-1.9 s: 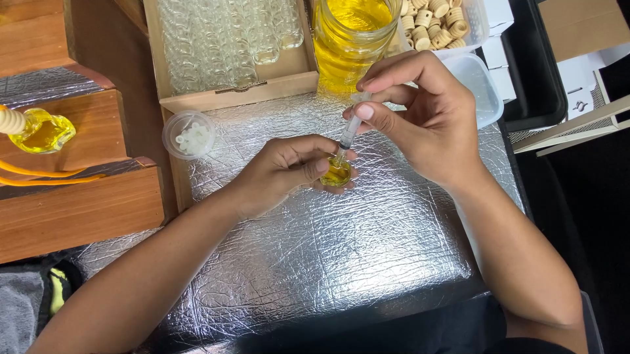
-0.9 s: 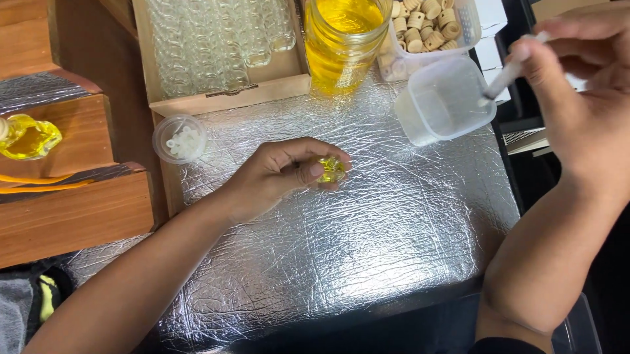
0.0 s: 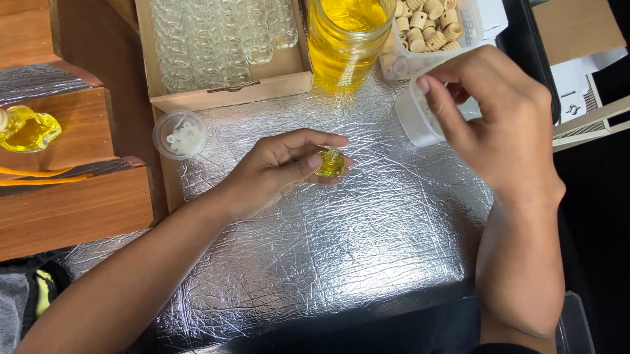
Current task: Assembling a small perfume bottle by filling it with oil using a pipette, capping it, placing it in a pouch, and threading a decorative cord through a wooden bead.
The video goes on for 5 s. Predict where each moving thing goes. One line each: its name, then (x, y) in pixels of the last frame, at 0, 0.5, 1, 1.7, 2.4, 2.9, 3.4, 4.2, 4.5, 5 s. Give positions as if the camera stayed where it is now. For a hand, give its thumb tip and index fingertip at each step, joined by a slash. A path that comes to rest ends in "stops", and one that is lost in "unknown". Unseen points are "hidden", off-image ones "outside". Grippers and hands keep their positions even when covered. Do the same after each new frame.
small glass perfume bottle: (330, 163) (327, 156) (325, 156) (316, 167) (281, 180) (278, 169) (278, 165) (282, 143) (285, 130) (303, 152)
small translucent plastic stopper: hidden hidden hidden hidden hidden hidden hidden (299, 89) (306, 113) (306, 131)
left hand: (322, 163)/(345, 143) (318, 162)/(337, 130) (317, 163)/(331, 140) (306, 171)/(320, 163) (265, 178)/(291, 169) (262, 165)/(283, 152) (263, 160)/(283, 147) (267, 137)/(284, 130) (271, 128)/(287, 122) (289, 146)/(304, 148)
right hand: (420, 79)/(432, 86) (325, 175)/(334, 157) (329, 181)/(322, 146) (288, 123)/(284, 113) (185, 141)/(182, 139) (178, 142)/(179, 135) (173, 144)/(180, 138) (304, 97)/(289, 73) (323, 121)/(303, 96) (317, 137)/(309, 122)

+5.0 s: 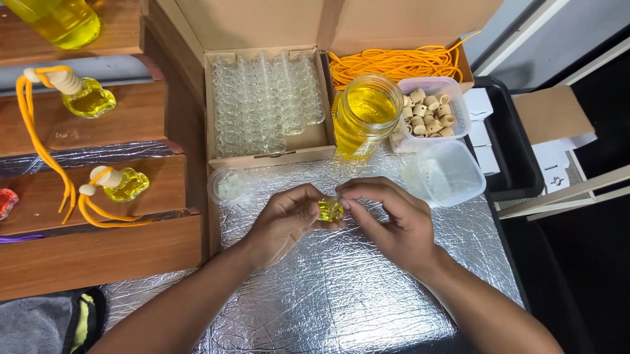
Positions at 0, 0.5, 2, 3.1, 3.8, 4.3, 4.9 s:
small glass perfume bottle: (330, 210) (326, 208) (329, 208) (327, 213) (358, 194) (352, 204) (342, 221)
folded dark gray cloth: (44, 327) (44, 327) (44, 327) (44, 327) (44, 327) (44, 327) (61, 344)
left hand: (320, 205)/(331, 207) (319, 202)/(329, 205) (324, 211)/(331, 196) (320, 210)/(341, 203) (303, 197)/(323, 215) (321, 279)/(307, 290) outside/(58, 347)
right hand: (346, 202)/(342, 192) (336, 209)/(329, 192) (327, 222)/(331, 190) (325, 230)/(319, 192) (345, 199)/(361, 169) (348, 210)/(356, 183) (331, 233)/(346, 207)

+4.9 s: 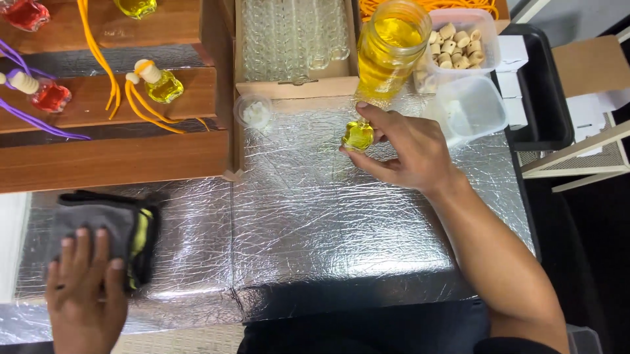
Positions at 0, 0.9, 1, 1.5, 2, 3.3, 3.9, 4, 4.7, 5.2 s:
small glass perfume bottle: (357, 136) (392, 109) (387, 111) (356, 125) (346, 131) (340, 150) (338, 140) (337, 139) (333, 139) (333, 134)
folded dark gray cloth: (103, 241) (368, 159) (351, 147) (339, 153) (348, 161) (350, 165) stops
left hand: (116, 264)/(102, 234) (385, 174)/(383, 144) (375, 166)/(362, 136) (329, 143)/(327, 143) (315, 138)/(307, 111) (325, 143)/(335, 137) (322, 144)/(329, 142) (321, 143)/(328, 141) (319, 140)/(328, 142) (316, 137)/(320, 146)
right hand: (346, 151)/(363, 117) (376, 120)/(398, 81) (373, 123)/(391, 84) (356, 139)/(349, 103) (341, 154)/(330, 112) (346, 167)/(345, 142) (344, 157)/(336, 132) (344, 158)/(339, 124) (342, 152)/(331, 128) (345, 148)/(332, 123)

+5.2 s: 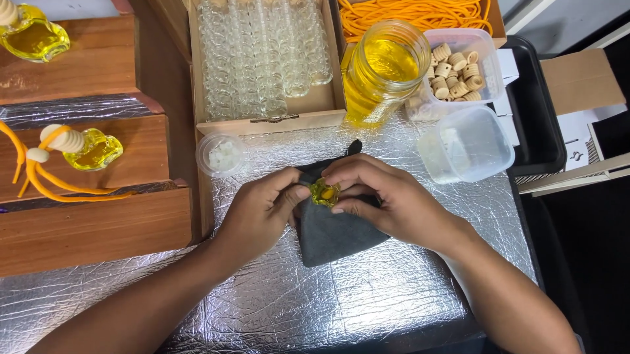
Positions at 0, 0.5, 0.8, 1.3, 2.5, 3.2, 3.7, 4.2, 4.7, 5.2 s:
small glass perfume bottle: (324, 193) (321, 196) (327, 186) (324, 193) (322, 195) (321, 205) (326, 195) (329, 205) (325, 206) (324, 207)
left hand: (302, 189)/(307, 197) (302, 188)/(302, 196) (282, 178)/(301, 194) (313, 193)/(329, 186) (320, 206)/(319, 180) (318, 201)/(324, 189) (300, 191)/(324, 186) (317, 211)/(330, 181) (322, 215)/(321, 189) (319, 216)/(320, 190)
right hand: (338, 207)/(322, 182) (334, 213)/(323, 181) (330, 205)/(326, 174) (319, 209)/(325, 185) (319, 211)/(325, 192) (330, 194)/(311, 187) (339, 186)/(338, 182) (330, 193)/(335, 196) stops

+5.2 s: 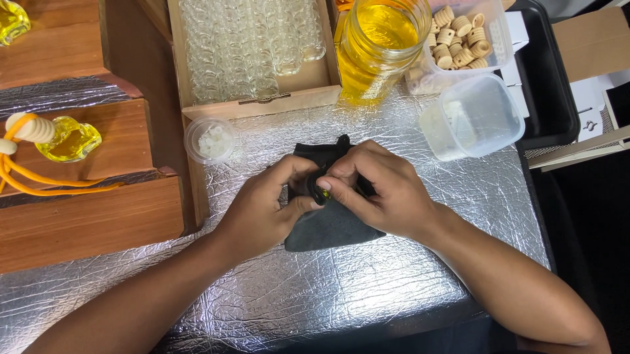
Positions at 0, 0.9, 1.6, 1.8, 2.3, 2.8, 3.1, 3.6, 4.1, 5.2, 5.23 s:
small glass perfume bottle: (324, 192) (353, 139) (341, 136) (337, 138) (339, 132) (331, 136) (331, 136) (326, 145) (332, 150) (322, 162) (322, 162)
folded dark gray cloth: (332, 206) (336, 195) (337, 212) (335, 220) (270, 281) (93, 340) (111, 284) stops
left hand: (319, 202)/(319, 174) (287, 162)/(296, 135) (342, 243)/(345, 218) (352, 248)/(362, 218) (309, 335)/(312, 286) (130, 338)/(138, 324) (261, 280)/(257, 274) (343, 140)/(342, 124) (325, 143)/(337, 138) (318, 140)/(324, 149) (319, 139)/(323, 150)
right hand: (326, 179)/(330, 180) (379, 117)/(371, 124) (344, 129)/(351, 124) (346, 128)/(349, 126) (341, 146)/(349, 127) (334, 152)/(336, 126) (336, 151)/(341, 130) (328, 165)/(330, 144) (333, 170)/(324, 139) (330, 178)/(324, 165) (329, 178)/(324, 166)

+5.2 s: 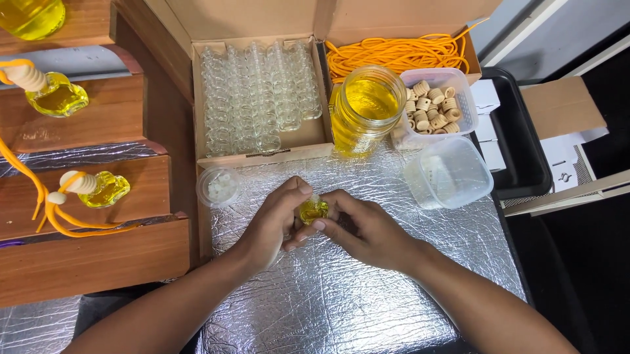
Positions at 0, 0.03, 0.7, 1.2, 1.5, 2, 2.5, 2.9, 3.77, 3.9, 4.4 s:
small glass perfume bottle: (313, 209) (313, 210) (304, 203) (314, 201) (318, 187) (313, 183) (305, 177) stops
left hand: (308, 193)/(314, 200) (310, 193)/(314, 201) (300, 182)/(300, 187) (300, 193)/(313, 198) (311, 205)/(312, 178) (307, 211)/(305, 171) (309, 218)/(300, 190) (310, 215)/(299, 198) (343, 244)/(359, 232) stops
right hand: (319, 225)/(314, 214) (318, 226)/(314, 214) (318, 218)/(311, 191) (317, 211)/(314, 194) (326, 195)/(326, 178) (332, 194)/(327, 173) (331, 196)/(320, 181) (341, 186)/(326, 177) (444, 94)/(446, 91) (425, 82)/(438, 94) (425, 96)/(442, 92)

